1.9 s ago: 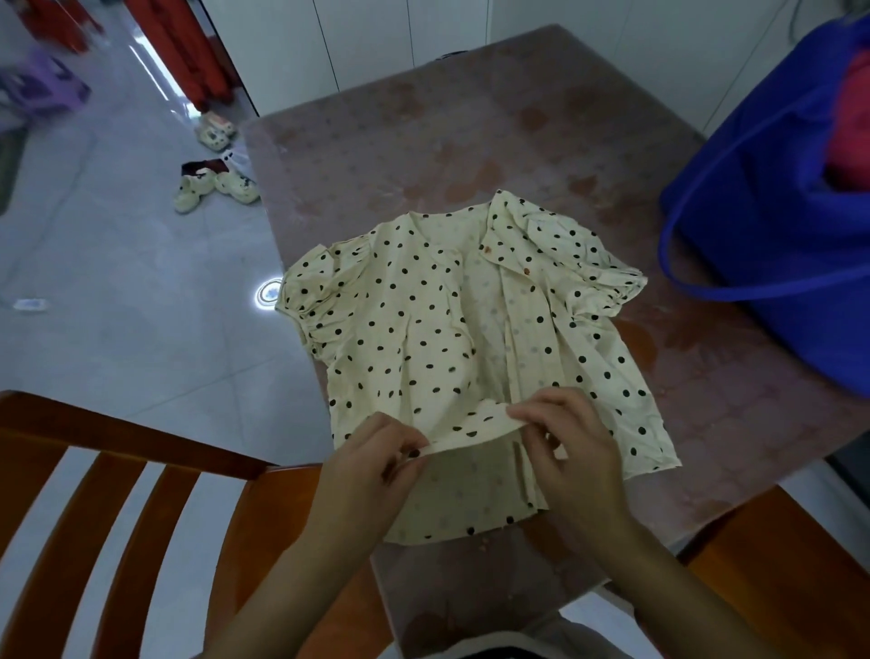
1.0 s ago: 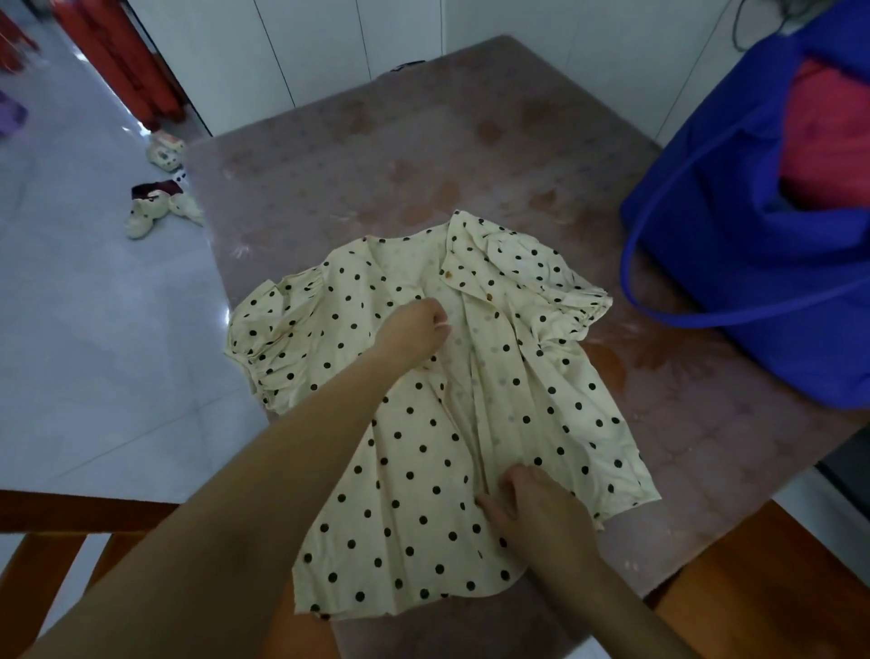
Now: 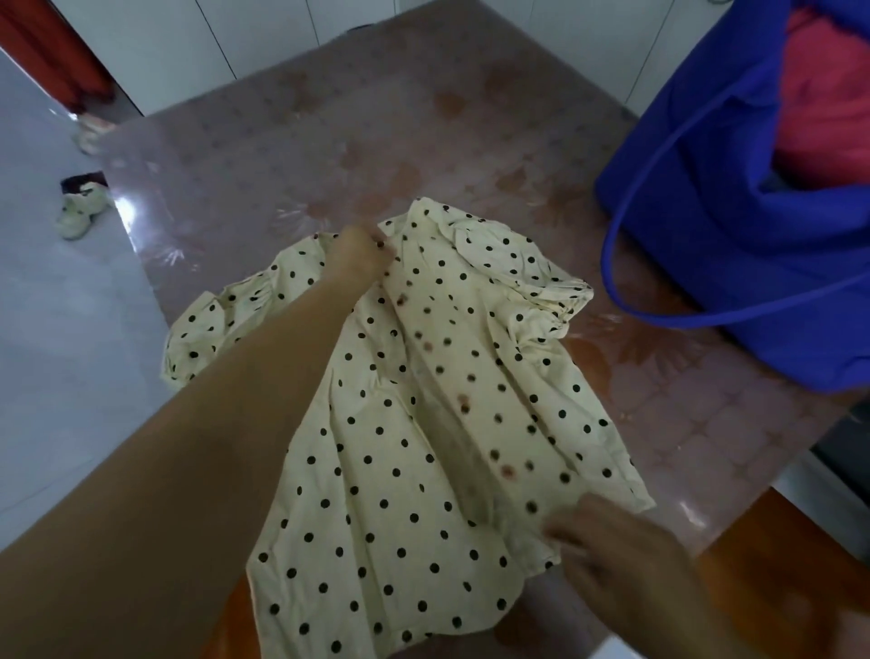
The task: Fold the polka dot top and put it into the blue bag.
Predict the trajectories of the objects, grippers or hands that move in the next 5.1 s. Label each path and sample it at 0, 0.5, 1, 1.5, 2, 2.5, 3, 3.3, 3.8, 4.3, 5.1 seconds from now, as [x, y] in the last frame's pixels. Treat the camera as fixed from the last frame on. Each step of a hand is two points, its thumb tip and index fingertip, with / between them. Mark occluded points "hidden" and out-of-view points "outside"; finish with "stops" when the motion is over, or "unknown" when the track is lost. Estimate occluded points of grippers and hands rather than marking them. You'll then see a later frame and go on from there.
cream polka dot top: [411, 414] [414, 403] [416, 378] stops
left hand: [388, 246]/[387, 246] [373, 290]/[363, 282] [361, 268]/[366, 270] [377, 274]/[378, 278] [380, 277]/[376, 276] [370, 280]/[372, 277] [380, 281]/[382, 281] [380, 280]/[384, 281] [378, 283]/[386, 286] [378, 281]/[390, 277] [373, 283]/[380, 288]
right hand: [564, 549]/[541, 532] [444, 370]/[439, 369] [390, 262]/[393, 269] [387, 273]/[403, 287] [385, 277]/[382, 283] [382, 277]/[379, 279] [387, 276]/[383, 279] [383, 274]/[380, 277] [376, 274]/[386, 287] [387, 280]/[383, 282] [392, 275]/[387, 279]

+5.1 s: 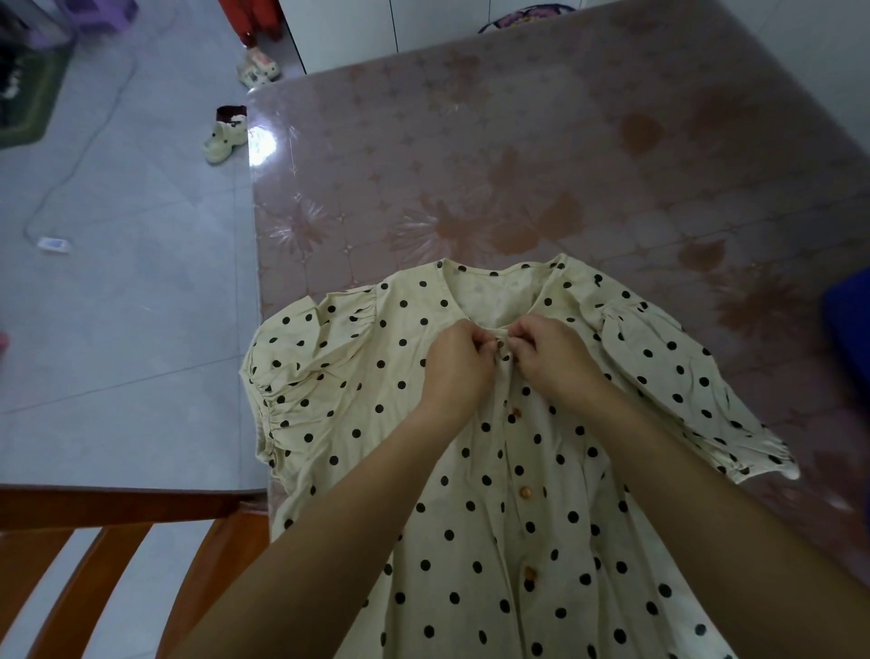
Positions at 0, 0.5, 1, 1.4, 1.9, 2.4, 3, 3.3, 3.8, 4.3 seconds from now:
left hand: [487, 341]/[493, 347] [492, 345]/[495, 364] [497, 346]/[502, 343] [496, 343]/[498, 356] [511, 403]/[509, 405] [504, 406]/[486, 412] [489, 406]/[504, 408] [496, 408]/[505, 405] [510, 403]/[508, 412] [503, 402]/[506, 406]
right hand: [511, 335]/[503, 336] [507, 337]/[502, 334] [506, 346]/[501, 353] [506, 339]/[505, 345] [517, 401]/[514, 406] [515, 401]/[517, 402] [517, 403]/[517, 410] [511, 395]/[513, 403] stops

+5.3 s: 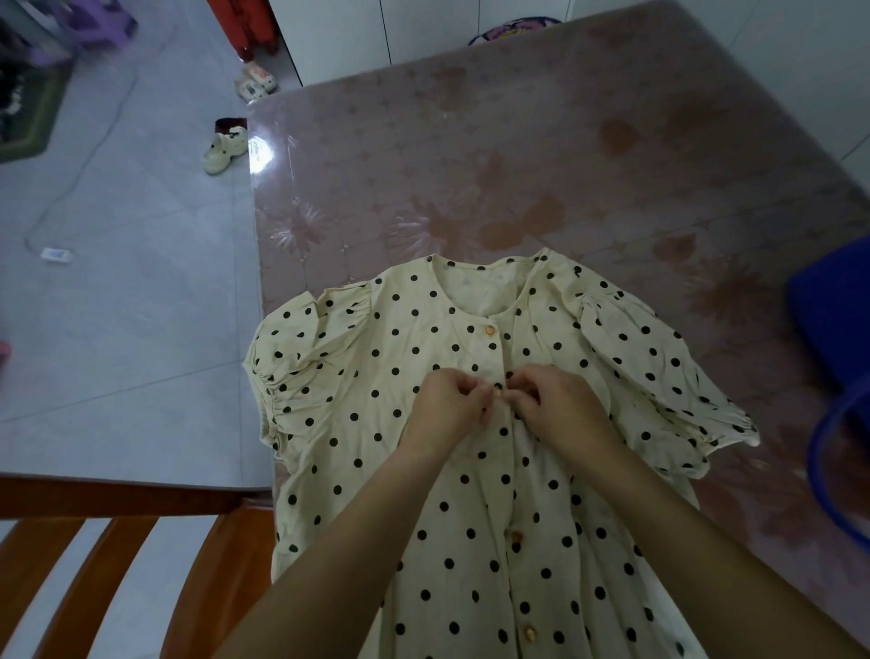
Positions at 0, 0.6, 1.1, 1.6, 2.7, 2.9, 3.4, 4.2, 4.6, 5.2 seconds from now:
left hand: [486, 384]/[494, 398] [493, 462]/[488, 466] [494, 456]/[496, 470] [494, 457]/[497, 464] [497, 453]/[508, 463] [496, 457]/[505, 463] [518, 457]/[502, 455] [504, 451]/[509, 459] [506, 454]/[511, 463] [504, 460]/[512, 461]
right hand: [508, 384]/[508, 384] [523, 479]/[510, 475] [505, 456]/[506, 459] [511, 450]/[515, 465] [516, 441]/[514, 457] [514, 440]/[515, 442] [521, 441]/[521, 441] [512, 445]/[504, 461] [512, 443]/[518, 456] [510, 456]/[512, 476]

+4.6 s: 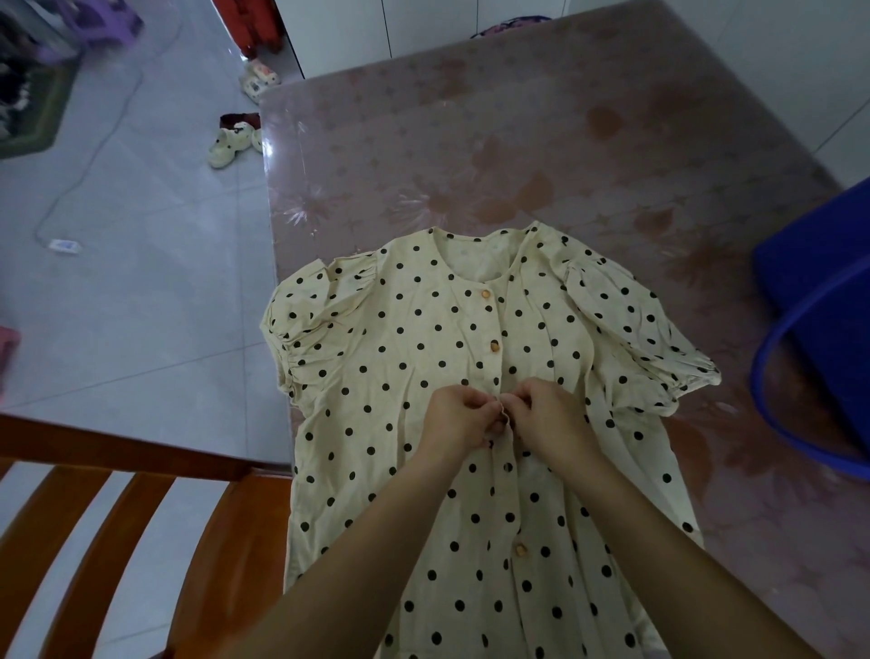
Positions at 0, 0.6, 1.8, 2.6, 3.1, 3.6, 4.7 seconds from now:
cream polka dot top: [491, 410] [489, 410] [488, 409] [483, 438] [488, 462] [488, 471] [496, 433]
left hand: [498, 400]/[503, 408] [497, 405]/[504, 407] [495, 394]/[500, 402] [384, 534]/[368, 483] [316, 591]/[309, 549] outside/[512, 615] [290, 329]/[255, 301]
right hand: [504, 391]/[510, 403] [502, 402]/[504, 419] [503, 392]/[504, 402] [655, 540]/[674, 505] [739, 606]/[777, 566] [541, 593]/[542, 579] [251, 658]/[290, 583]

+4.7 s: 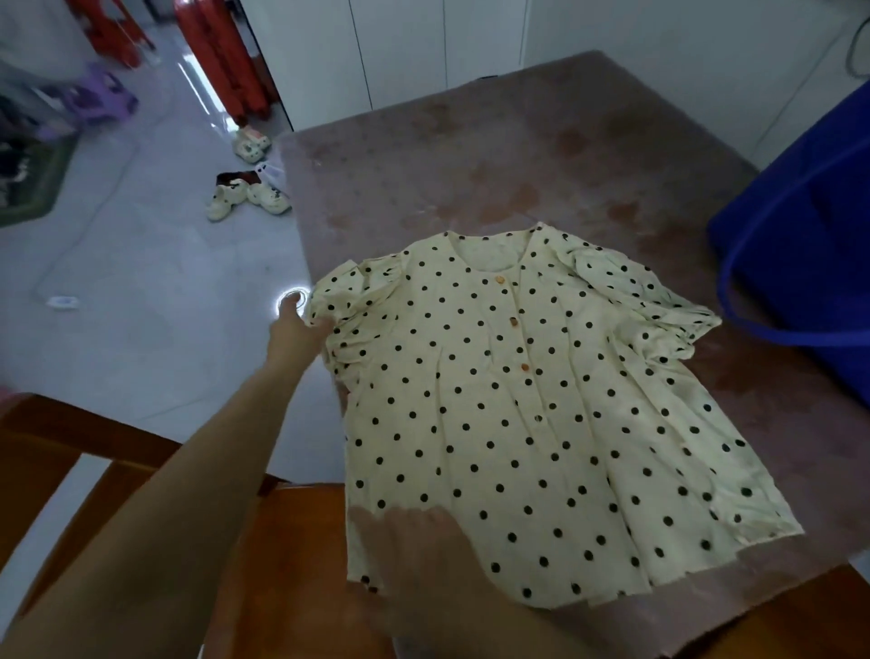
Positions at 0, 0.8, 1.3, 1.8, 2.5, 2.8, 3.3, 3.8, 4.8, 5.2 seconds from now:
cream polka dot top: [517, 401] [535, 401] [535, 397] [549, 379] [526, 393] [521, 397] [524, 381] [509, 382] [547, 396] [559, 461]
left hand: [332, 315]/[298, 297] [429, 282]/[429, 277] [586, 247]/[584, 230] [651, 234]/[649, 239] [477, 247]/[490, 245] [521, 310]/[512, 286] [505, 273]/[503, 280] [390, 263]/[377, 241] [455, 341]/[468, 289] [478, 544]/[484, 478]
right hand: [346, 561]/[363, 516] [509, 511]/[540, 439] [722, 457]/[763, 448] [769, 469]/[814, 439] [643, 518]/[647, 479] [634, 497]/[627, 452] [588, 252]/[576, 207] [534, 267]/[533, 209] [632, 310]/[617, 255] [696, 556]/[652, 492]

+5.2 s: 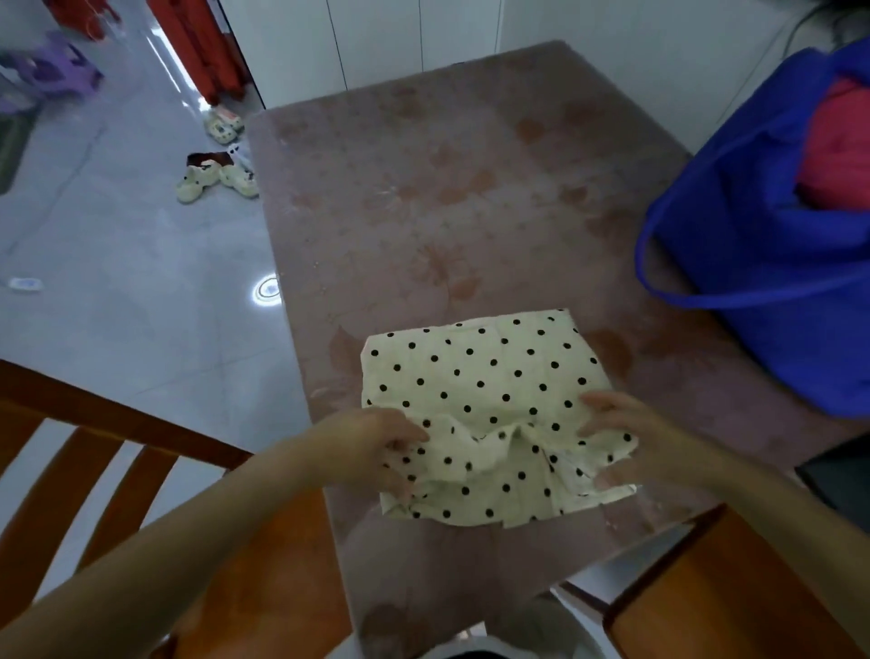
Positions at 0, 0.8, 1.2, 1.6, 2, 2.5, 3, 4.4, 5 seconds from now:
cream polka dot top: [492, 414] [499, 427] [486, 438] [483, 440] [490, 439] [556, 401] outside outside outside
left hand: [417, 486]/[428, 432] [399, 409]/[388, 368] [405, 438]/[365, 400] [409, 424]/[350, 386] [431, 416]/[390, 360] [553, 400]/[536, 328] outside outside/[863, 154] [843, 265]/[867, 171]
right hand: [596, 485]/[571, 439] [594, 367]/[613, 334] [571, 418]/[599, 368] [562, 392]/[593, 351] [562, 411]/[606, 377] [573, 394]/[651, 318] outside outside outside

